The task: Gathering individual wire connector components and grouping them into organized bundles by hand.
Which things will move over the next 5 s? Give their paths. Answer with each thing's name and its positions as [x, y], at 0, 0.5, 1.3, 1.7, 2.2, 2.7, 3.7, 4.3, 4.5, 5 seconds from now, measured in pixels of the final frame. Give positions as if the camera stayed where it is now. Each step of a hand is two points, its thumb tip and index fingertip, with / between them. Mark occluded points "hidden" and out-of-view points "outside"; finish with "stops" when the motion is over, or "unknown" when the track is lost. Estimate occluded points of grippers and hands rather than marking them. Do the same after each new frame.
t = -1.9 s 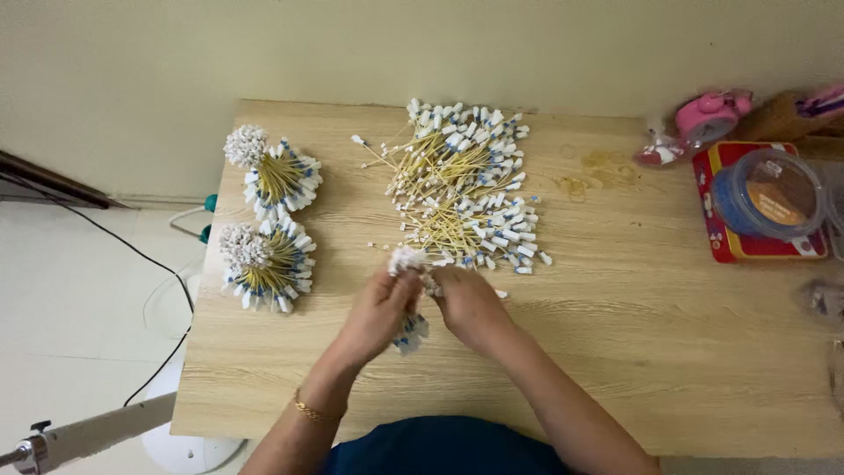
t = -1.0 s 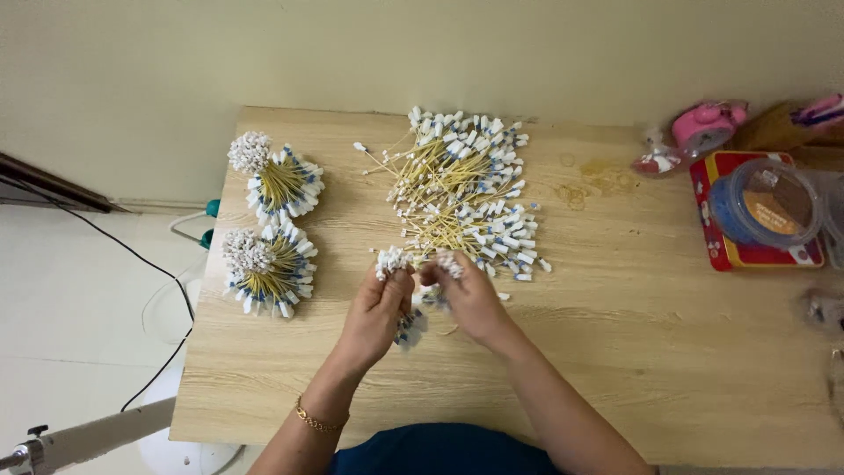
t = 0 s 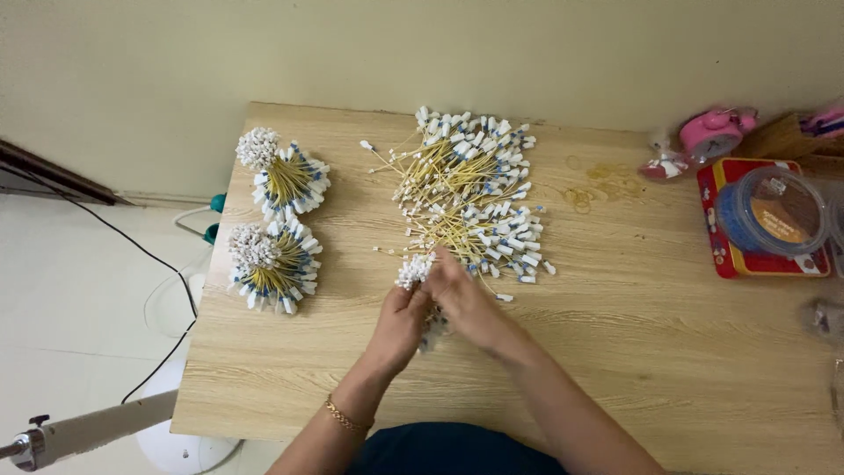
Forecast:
bundle of yellow wires with white connectors: [422, 293] [388, 333] [363, 351] [370, 350] [373, 350] [379, 354] [378, 353] [388, 314] [399, 321] [411, 339]
small bunch of yellow connector wires: hidden hidden hidden hidden hidden [536, 220] [488, 225] [469, 296] [452, 300] [440, 317]
left hand: [429, 290]/[445, 299] [376, 280]/[386, 291] [347, 305]/[358, 308] [359, 307]/[373, 311] [362, 308]/[375, 311] [370, 310]/[383, 314] [369, 310]/[382, 314] [386, 270]/[392, 267] [401, 278]/[407, 282] [434, 312]/[436, 328]
right hand: [434, 270]/[439, 242] [453, 270]/[450, 255] [461, 258]/[457, 265] [465, 229]/[466, 235] [457, 224]/[456, 223] [531, 207]/[521, 190] [482, 220]/[481, 226] [457, 279]/[452, 290] [453, 301]/[443, 306] [443, 325]/[434, 327]

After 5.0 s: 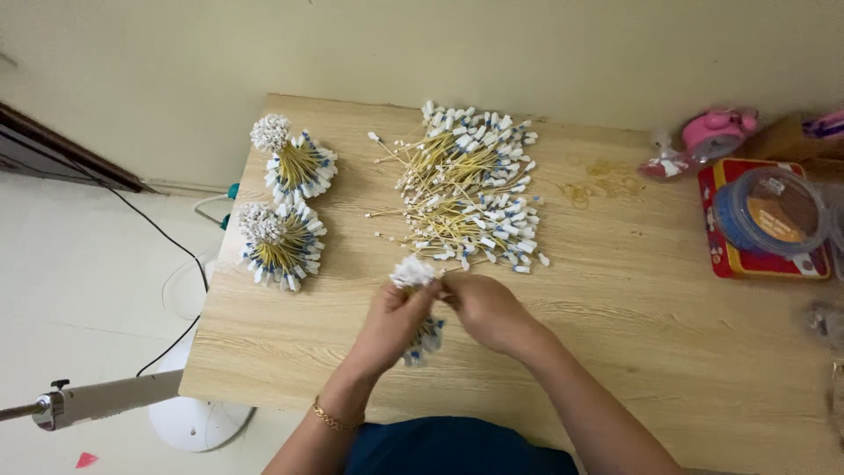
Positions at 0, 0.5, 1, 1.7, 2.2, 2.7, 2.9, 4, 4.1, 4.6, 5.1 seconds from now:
bundle of yellow wires with white connectors: [418, 309] [418, 328] [415, 314] [386, 320] [394, 337] [401, 330] [398, 334] stops
left hand: [441, 284]/[442, 300] [428, 305]/[438, 316] [427, 314]/[434, 301] [369, 285]/[380, 288] [380, 302]/[390, 306] [390, 297]/[401, 300] [387, 300]/[400, 304] stops
right hand: [449, 300]/[440, 303] [431, 299]/[436, 310] [424, 294]/[406, 278] [455, 194]/[445, 195] [396, 208]/[396, 213] [456, 201]/[460, 179] [462, 196]/[461, 187] [450, 203]/[454, 202] [454, 182]/[454, 194] [496, 204]/[481, 197] [453, 198]/[457, 215]

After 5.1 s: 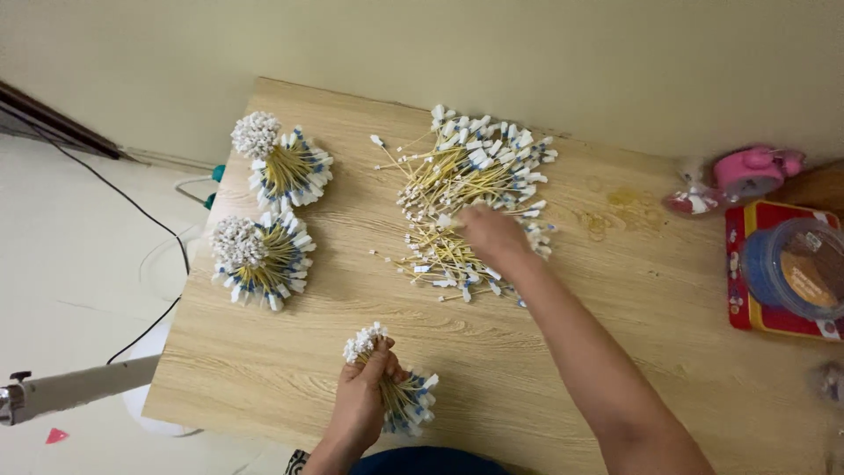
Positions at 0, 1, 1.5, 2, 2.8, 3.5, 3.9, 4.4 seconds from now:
bundle of yellow wires with white connectors: [390, 381] [386, 400] [384, 407] [380, 406] [379, 408] [410, 382] [392, 378] [376, 352]
small bunch of yellow connector wires: [462, 224] [491, 301] [462, 287] [488, 291] [476, 323] [452, 346] [488, 334] [463, 331]
left hand: [379, 343]/[394, 345] [378, 359]/[387, 354] [373, 362]/[387, 362] [369, 362]/[384, 361] [369, 365]/[383, 365] [421, 379]/[434, 374] [406, 366]/[413, 379] [389, 330]/[400, 349]
right hand: [466, 225]/[469, 243] [489, 308]/[494, 311] [452, 293]/[477, 299] [494, 301]/[493, 306] [468, 303]/[453, 311] [443, 333]/[431, 338] [497, 305]/[479, 312] [453, 341]/[450, 345]

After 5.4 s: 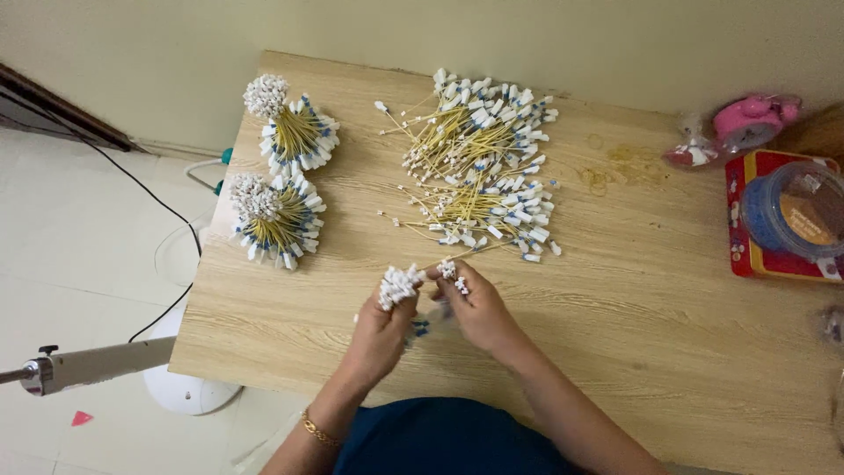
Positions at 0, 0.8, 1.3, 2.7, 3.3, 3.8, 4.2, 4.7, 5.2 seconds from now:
bundle of yellow wires with white connectors: [402, 301] [386, 339] [381, 343] [381, 347] [382, 355] [390, 350] [390, 353] [388, 354] [397, 354]
small bunch of yellow connector wires: hidden hidden hidden [394, 263] [424, 222] [484, 263] [495, 213] [502, 181] [489, 256]
left hand: [414, 295]/[426, 297] [374, 303]/[391, 329] [370, 309]/[380, 312] [372, 314]/[383, 327] [371, 321]/[384, 329] [382, 316]/[397, 327] [381, 320]/[392, 327] [381, 320]/[391, 325] [389, 322]/[397, 328]
right hand: [444, 284]/[432, 278] [441, 264]/[435, 258] [425, 240]/[426, 253] [407, 266]/[408, 260] [430, 224]/[434, 240] [479, 259]/[475, 259] [487, 212]/[495, 226] [509, 180]/[494, 175] [488, 235]/[481, 247]

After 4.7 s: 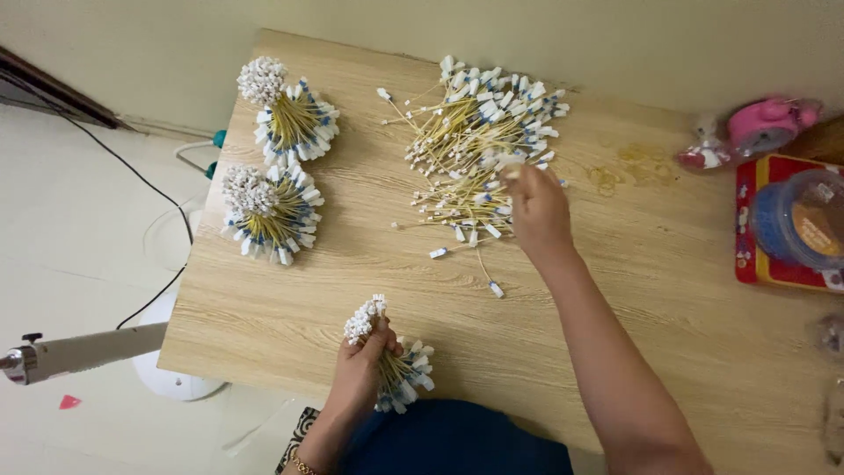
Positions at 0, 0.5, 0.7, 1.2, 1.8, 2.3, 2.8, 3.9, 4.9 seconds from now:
bundle of yellow wires with white connectors: [389, 356] [398, 356] [399, 357] [402, 352] [398, 348] [394, 351] [396, 350] [393, 287] [440, 294]
small bunch of yellow connector wires: [512, 182] [493, 256] [493, 247] [524, 261] [515, 200] [517, 191] [528, 198] [499, 253] hidden
left hand: [383, 321]/[392, 327] [390, 324]/[398, 329] [392, 323]/[402, 332] [396, 317]/[405, 321] [393, 317]/[399, 320] [389, 318]/[400, 322] [390, 318]/[399, 325] [380, 250]/[392, 253] [446, 312]/[464, 280]
right hand: [519, 181]/[503, 175] [493, 235]/[485, 246] [488, 232]/[489, 235] [520, 244]/[512, 249] [509, 200]/[515, 208] [512, 190]/[528, 189] [520, 180]/[518, 188] [498, 231]/[480, 253] [459, 278]/[442, 254]

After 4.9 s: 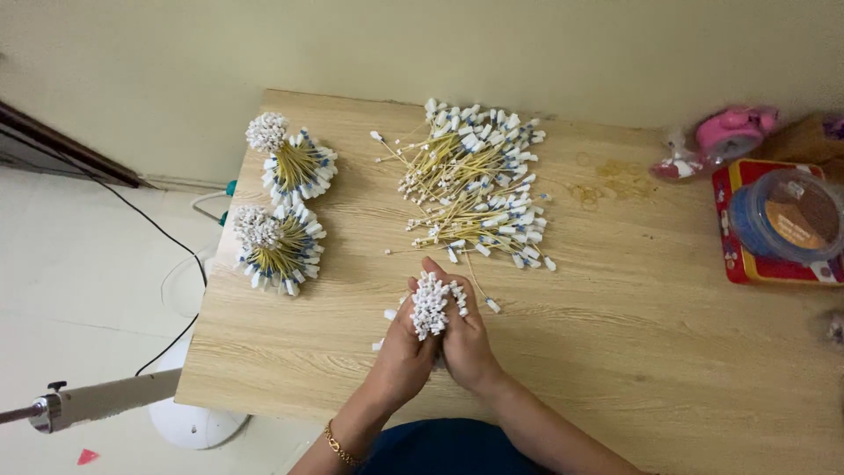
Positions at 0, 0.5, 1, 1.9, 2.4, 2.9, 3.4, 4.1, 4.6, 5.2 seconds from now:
bundle of yellow wires with white connectors: [429, 310] [423, 310] [419, 363] [381, 350] [391, 355] [390, 362] [391, 361] [393, 349] [390, 353] [391, 362]
small bunch of yellow connector wires: hidden hidden hidden hidden [479, 219] [473, 240] [518, 222] [462, 306] [500, 274] [546, 224]
left hand: [437, 328]/[451, 295] [433, 310]/[448, 296] [420, 345]/[436, 342] [375, 321]/[386, 328] [384, 324]/[396, 333] [385, 329]/[396, 333] [387, 329]/[397, 333] [387, 314]/[401, 327] [386, 326]/[396, 333] [390, 330]/[399, 346]
right hand: [445, 294]/[428, 273] [440, 324]/[442, 258] [399, 322]/[379, 307] [475, 234]/[474, 239] [482, 220]/[477, 206] [472, 238]/[472, 226] [510, 224]/[494, 212] [453, 309]/[438, 300] [495, 274]/[494, 277] [539, 217]/[538, 217]

